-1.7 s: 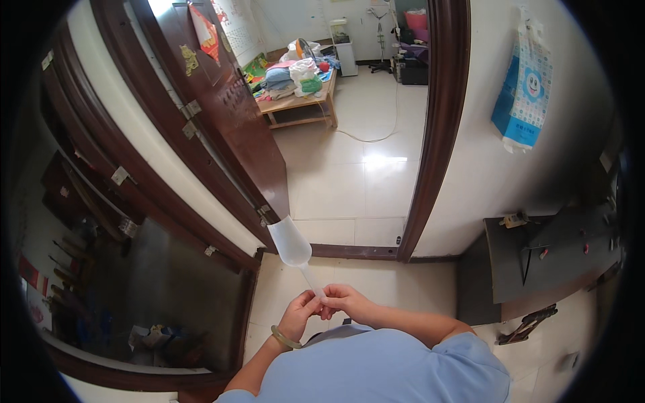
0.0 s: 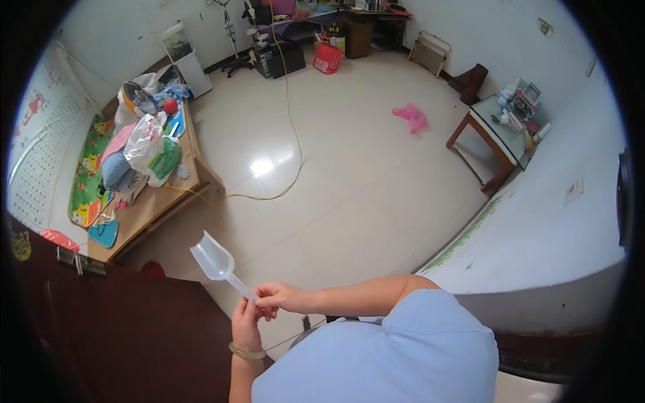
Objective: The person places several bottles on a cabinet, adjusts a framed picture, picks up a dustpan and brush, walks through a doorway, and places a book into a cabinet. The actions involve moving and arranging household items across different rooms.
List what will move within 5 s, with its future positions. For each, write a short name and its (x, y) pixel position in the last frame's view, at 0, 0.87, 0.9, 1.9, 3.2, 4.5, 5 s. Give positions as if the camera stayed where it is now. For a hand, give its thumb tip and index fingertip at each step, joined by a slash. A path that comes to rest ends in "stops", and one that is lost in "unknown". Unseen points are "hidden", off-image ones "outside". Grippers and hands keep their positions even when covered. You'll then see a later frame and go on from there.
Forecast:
translucent white plastic scoop: (218, 263) (173, 153) (170, 152) (136, 128) (127, 123) (136, 135) hidden
left hand: (251, 300)/(261, 298) (181, 181)/(189, 183) (179, 178)/(186, 180) (131, 157)/(132, 157) (133, 154)/(133, 152) (124, 164)/(125, 155) (131, 160)/(133, 151)
right hand: (255, 302)/(254, 307) (182, 181)/(182, 187) (179, 178)/(180, 184) (145, 133)/(146, 137) (128, 127)/(128, 131) (134, 142)/(136, 145) (140, 150)/(145, 155)

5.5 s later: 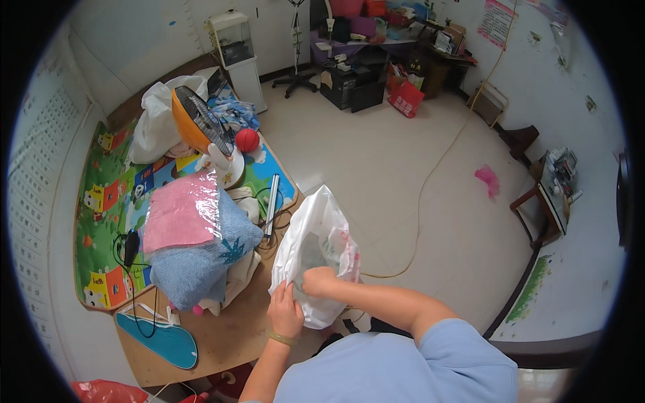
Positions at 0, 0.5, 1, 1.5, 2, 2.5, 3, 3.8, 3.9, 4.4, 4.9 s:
white plastic bag with green and red print: (316, 252) (303, 246) (308, 250) (308, 250) (308, 250) hidden hidden hidden hidden hidden hidden
left hand: (295, 302)/(291, 285) (300, 307)/(295, 290) (398, 302)/(405, 288) (507, 314)/(515, 305) (523, 313)/(528, 310) (537, 284)/(538, 282) (542, 293)/(543, 290) (549, 342)/(549, 339) (549, 343)/(549, 341) (553, 337)/(553, 336) (564, 285)/(562, 286)
right hand: (305, 286)/(313, 286) (304, 299)/(308, 296) (407, 305)/(406, 302) (505, 318)/(502, 322) (522, 328)/(521, 326) (530, 305)/(529, 305) (535, 315)/(534, 315) (539, 357)/(538, 357) (539, 359)/(538, 359) (542, 353)/(541, 353) (557, 308)/(557, 308)

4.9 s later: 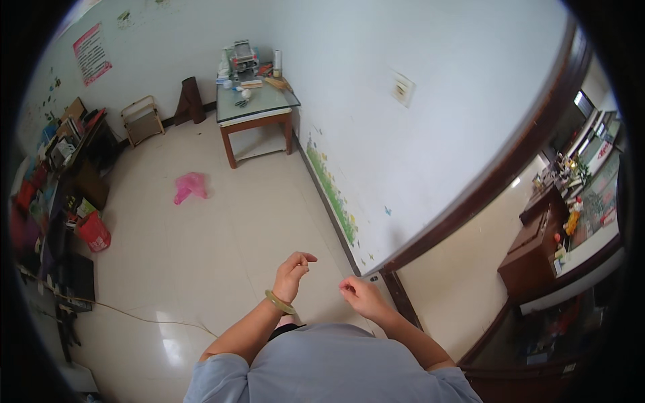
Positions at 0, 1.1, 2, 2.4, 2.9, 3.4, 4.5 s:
white-orange notebook stacked with red book: (251, 84) (251, 84) (251, 84) (251, 84) (251, 84) (253, 88) (250, 66)
left hand: (305, 268)/(304, 270) (229, 133)/(231, 135) (222, 90)/(223, 93) (222, 89)/(223, 91) (232, 85)/(232, 87) (230, 89)/(230, 91) (227, 73)/(231, 77)
right hand: (341, 291)/(342, 288) (249, 146)/(250, 146) (238, 96)/(239, 99) (247, 83)/(247, 87) (249, 90)/(249, 93) (250, 93)/(248, 95) (253, 70)/(252, 72)

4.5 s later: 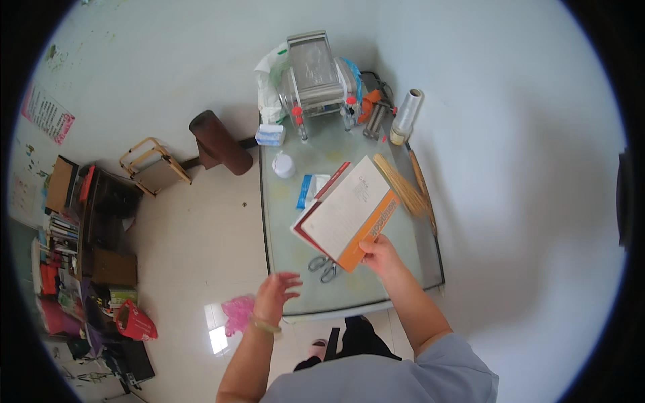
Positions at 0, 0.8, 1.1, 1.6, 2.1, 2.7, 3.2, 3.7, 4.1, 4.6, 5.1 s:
white-orange notebook stacked with red book: (348, 213) outside outside hidden hidden hidden hidden hidden hidden hidden hidden
left hand: (276, 277)/(291, 276) outside/(321, 399) outside outside unknown
right hand: (361, 241)/(356, 235) outside outside outside unknown

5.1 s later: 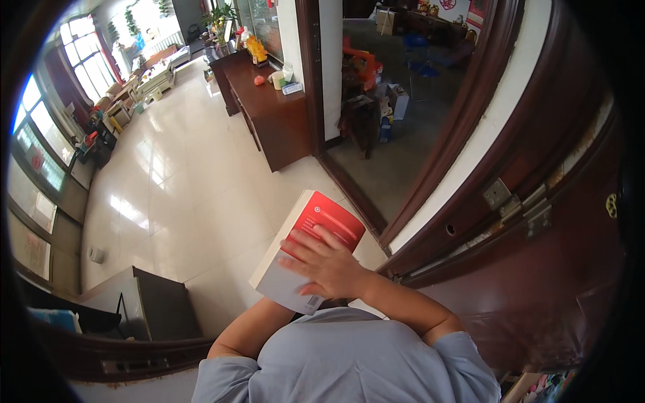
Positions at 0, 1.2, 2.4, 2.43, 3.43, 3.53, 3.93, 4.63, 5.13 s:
white-orange notebook stacked with red book: (306, 251) (314, 112) (409, 74) (413, 75) (468, 65) (470, 63) (480, 69) (482, 57) (468, 44)
left hand: (319, 239)/(349, 251) (299, 110)/(300, 116) (403, 69)/(403, 71) (406, 69)/(407, 71) (464, 61)/(464, 65) (466, 59)/(466, 63) (477, 65)/(478, 67) (482, 55)/(481, 55) (466, 44)/(464, 44)
right hand: (300, 292)/(284, 257) (324, 107)/(321, 111) (419, 78)/(416, 81) (421, 78)/(418, 81) (474, 66)/(472, 69) (476, 64)/(474, 68) (489, 71)/(488, 74) (484, 58)/(485, 56) (468, 46)/(466, 41)

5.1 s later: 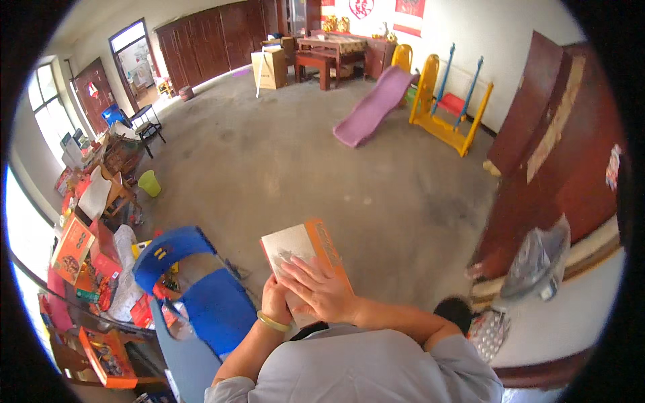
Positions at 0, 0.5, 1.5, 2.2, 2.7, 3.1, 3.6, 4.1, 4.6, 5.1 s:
white-orange notebook stacked with red book: (305, 270) (274, 162) (247, 93) (237, 70) (228, 66) (226, 61) (226, 55) (227, 52) (226, 51) (230, 46)
left hand: (293, 278)/(294, 261) (265, 166)/(265, 161) (242, 93)/(242, 94) (233, 69)/(233, 72) (222, 65)/(225, 68) (219, 60)/(222, 62) (221, 54)/(223, 56) (223, 52)/(225, 53) (223, 51)/(225, 52) (227, 46)/(228, 47)
right hand: (296, 310)/(284, 278) (305, 153)/(300, 159) (255, 88)/(253, 89) (243, 67)/(240, 70) (233, 63)/(233, 65) (230, 59)/(230, 60) (229, 52)/(228, 54) (230, 50)/(231, 52) (230, 49)/(230, 51) (233, 44)/(233, 45)

